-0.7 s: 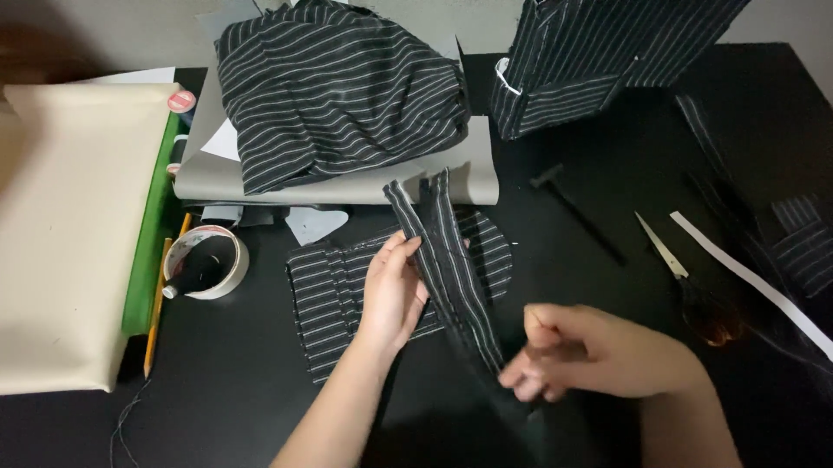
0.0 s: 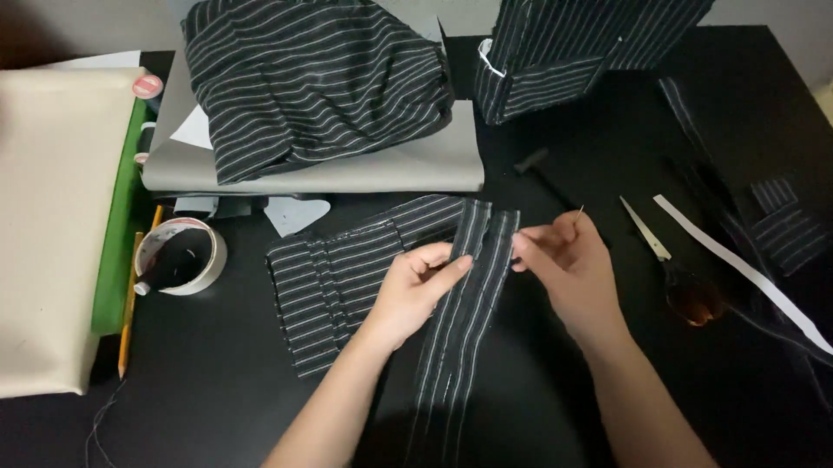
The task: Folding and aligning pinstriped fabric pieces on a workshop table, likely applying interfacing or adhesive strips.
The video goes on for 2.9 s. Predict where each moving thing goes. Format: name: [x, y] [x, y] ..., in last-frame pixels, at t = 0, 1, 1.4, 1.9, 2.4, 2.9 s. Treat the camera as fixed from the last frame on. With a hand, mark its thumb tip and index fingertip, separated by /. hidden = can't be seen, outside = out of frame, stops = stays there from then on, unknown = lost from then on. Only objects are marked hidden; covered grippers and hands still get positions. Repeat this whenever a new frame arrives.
long black pinstriped fabric strip: [461, 325] [456, 293] [462, 267] [529, 284] [547, 279] [522, 277]
sewing needle with thread: [581, 211] [522, 242] [526, 230] [525, 237] [523, 243] [521, 250]
left hand: [470, 261]/[476, 259] [422, 229]/[435, 228] [400, 230]/[408, 230] [466, 261]/[460, 242] [453, 250]/[447, 255] [448, 247]/[445, 248]
right hand: [512, 245]/[553, 242] [479, 283]/[515, 259] [494, 299]/[516, 269] [507, 258]/[536, 250] [648, 226]/[636, 243] [516, 257]/[510, 250]

